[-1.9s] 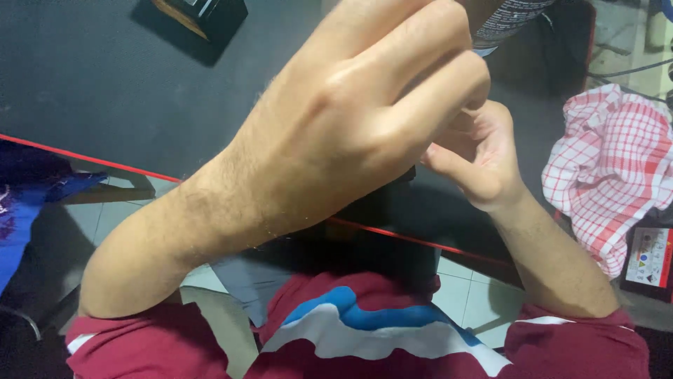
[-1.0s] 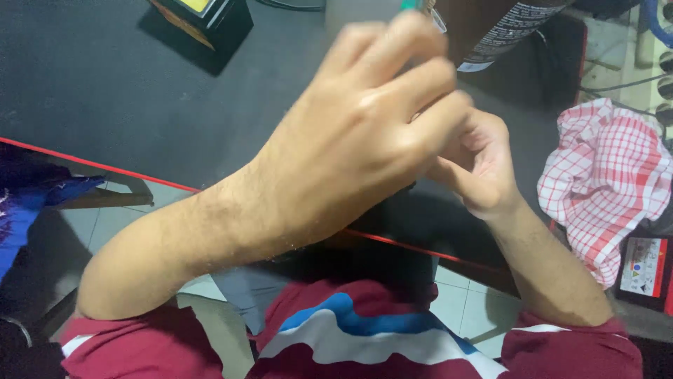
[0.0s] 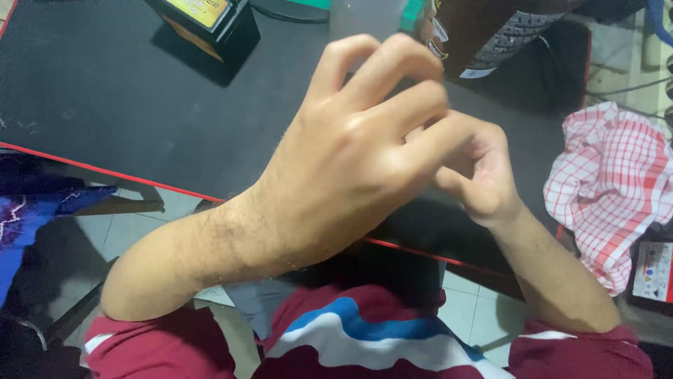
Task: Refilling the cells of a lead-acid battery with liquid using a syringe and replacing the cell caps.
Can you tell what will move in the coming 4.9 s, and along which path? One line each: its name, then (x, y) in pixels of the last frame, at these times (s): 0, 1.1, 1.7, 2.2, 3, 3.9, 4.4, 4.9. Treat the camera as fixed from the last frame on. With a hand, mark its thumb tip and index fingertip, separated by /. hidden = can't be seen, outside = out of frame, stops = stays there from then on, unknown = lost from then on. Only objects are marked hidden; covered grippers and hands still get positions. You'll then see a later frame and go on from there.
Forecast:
black cover strip with blue cell caps: hidden hidden (447, 106) (447, 106) (447, 106) (447, 106) (447, 106) (478, 125)
left hand: (424, 112)/(447, 127) (399, 112)/(421, 136) (416, 112)/(439, 134) (440, 80)/(456, 136) (431, 89)/(431, 137) (448, 96)/(444, 130) (470, 104)/(440, 143) (431, 92)/(456, 126)
right hand: (428, 170)/(425, 157) (438, 162)/(416, 149) (439, 165)/(412, 152) (426, 159)/(415, 154) (426, 160)/(421, 153) (423, 157)/(433, 167) (548, 60)/outside (450, 146)/(454, 116)

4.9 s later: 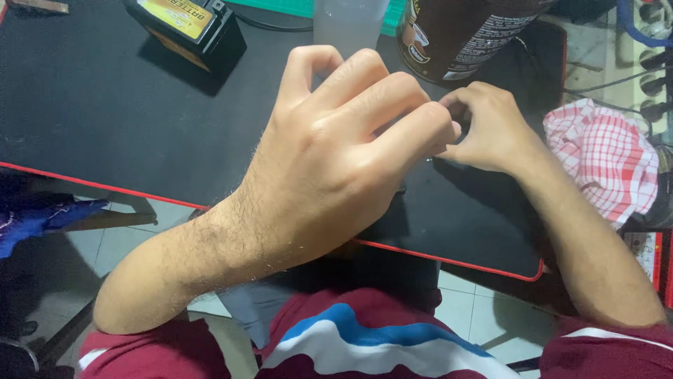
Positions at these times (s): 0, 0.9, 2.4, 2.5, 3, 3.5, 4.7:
large dark brown tin can: (468, 34) (468, 34) (470, 24) (471, 22) (477, 23) (497, 25) (506, 52)
left hand: (406, 95)/(431, 126) (394, 96)/(420, 131) (434, 103)/(427, 133) (440, 102)/(421, 134) (444, 105)/(416, 133) (444, 101)/(426, 134) (408, 99)/(430, 140)
right hand: (436, 148)/(439, 118) (440, 151)/(450, 122) (513, 24)/(521, 12) (510, 21)/(517, 15) (512, 18)/(527, 11) (522, 45)/(534, 40) (405, 157)/(418, 159)

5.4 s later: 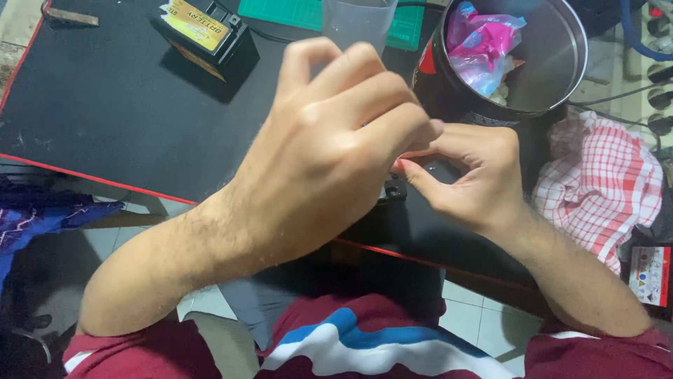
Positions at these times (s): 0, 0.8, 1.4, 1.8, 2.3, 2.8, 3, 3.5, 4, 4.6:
thin plastic syringe: hidden hidden (407, 148) (419, 147) (602, 71) outside outside (647, 21) (610, 37) (585, 28)
left hand: (416, 102)/(419, 135) (407, 96)/(413, 127) (417, 118)/(429, 128) (415, 114)/(454, 103) (400, 128)/(391, 105) (511, 84)/(500, 63) (540, 49)/(532, 51) (516, 66)/(512, 55) (517, 65)/(512, 60) (516, 74)/(505, 43)
right hand: (398, 157)/(403, 156) (391, 161)/(403, 159) (396, 164)/(399, 156) (405, 162)/(422, 171) (594, 98)/(599, 51) outside outside outside/(651, 18) outside/(638, 14) outside

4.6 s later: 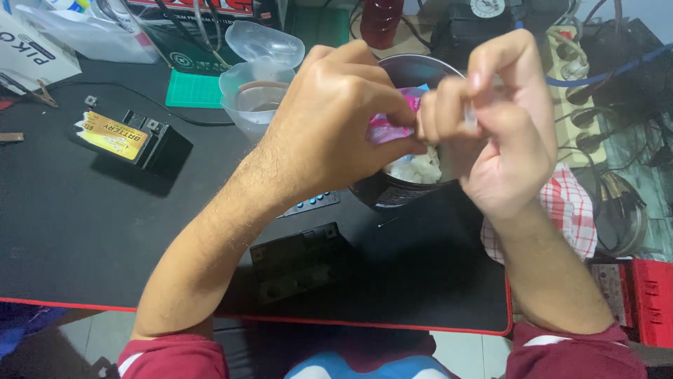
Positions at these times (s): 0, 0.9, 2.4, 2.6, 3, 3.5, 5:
thin plastic syringe: (463, 121) (456, 126) (462, 166) (459, 161) (455, 156) (459, 159) (490, 191)
left hand: (421, 154)/(402, 131) (445, 122)/(436, 125) (453, 140)/(450, 164) (459, 137)/(445, 161) (450, 146)/(444, 153) (449, 147)/(440, 156) (484, 197)/(483, 153)
right hand: (474, 104)/(476, 88) (599, 106)/(548, 143) (495, 178)/(485, 173) (459, 187)/(470, 154) (517, 158)/(504, 157) (543, 152)/(517, 154) (499, 189)/(495, 157)

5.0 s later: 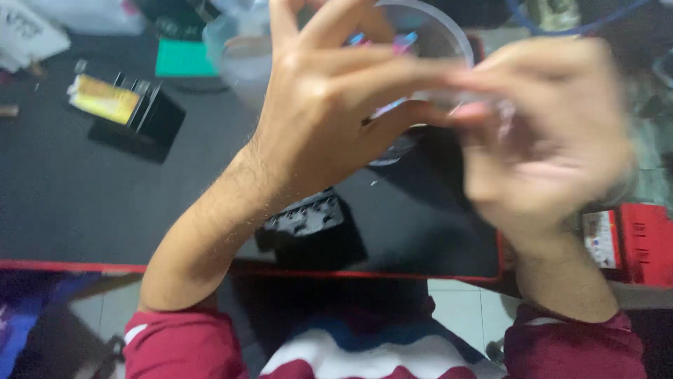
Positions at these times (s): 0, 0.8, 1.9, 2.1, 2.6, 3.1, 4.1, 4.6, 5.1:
thin plastic syringe: (463, 103) (311, 192) hidden hidden (351, 187) (351, 188) (356, 181) (352, 181) (352, 178)
left hand: (457, 110)/(453, 63) (239, 235)/(221, 214) (297, 187)/(300, 183) (292, 181)/(300, 193) (268, 199)/(275, 172) (302, 236)/(296, 232) (306, 247)/(301, 240) (286, 251)/(280, 239) (259, 254)/(237, 230)
right hand: (469, 97)/(468, 73) (321, 180)/(316, 188) (320, 191)/(315, 189) (318, 194)/(308, 190) (339, 184)/(337, 192) (381, 186)/(377, 193) (379, 176)/(366, 184) (368, 176)/(367, 183) (367, 173)/(365, 184)

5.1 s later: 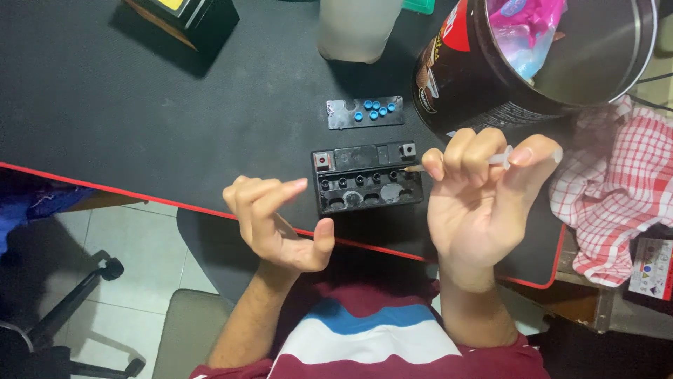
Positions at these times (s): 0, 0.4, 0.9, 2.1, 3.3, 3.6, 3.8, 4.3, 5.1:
thin plastic syringe: (491, 160) (483, 159) (489, 159) (500, 161) outside outside outside outside outside
left hand: (327, 221)/(301, 187) (328, 217)/(283, 143) (343, 222)/(307, 137) (347, 223)/(318, 142) (355, 226)/(324, 143) (353, 225)/(325, 143) (352, 224)/(326, 142) (352, 224)/(327, 145) (353, 222)/(329, 147)
right hand: (523, 159)/(507, 171) (518, 156)/(500, 164) (519, 156)/(500, 165) (546, 159)/(508, 169) outside outside outside outside outside

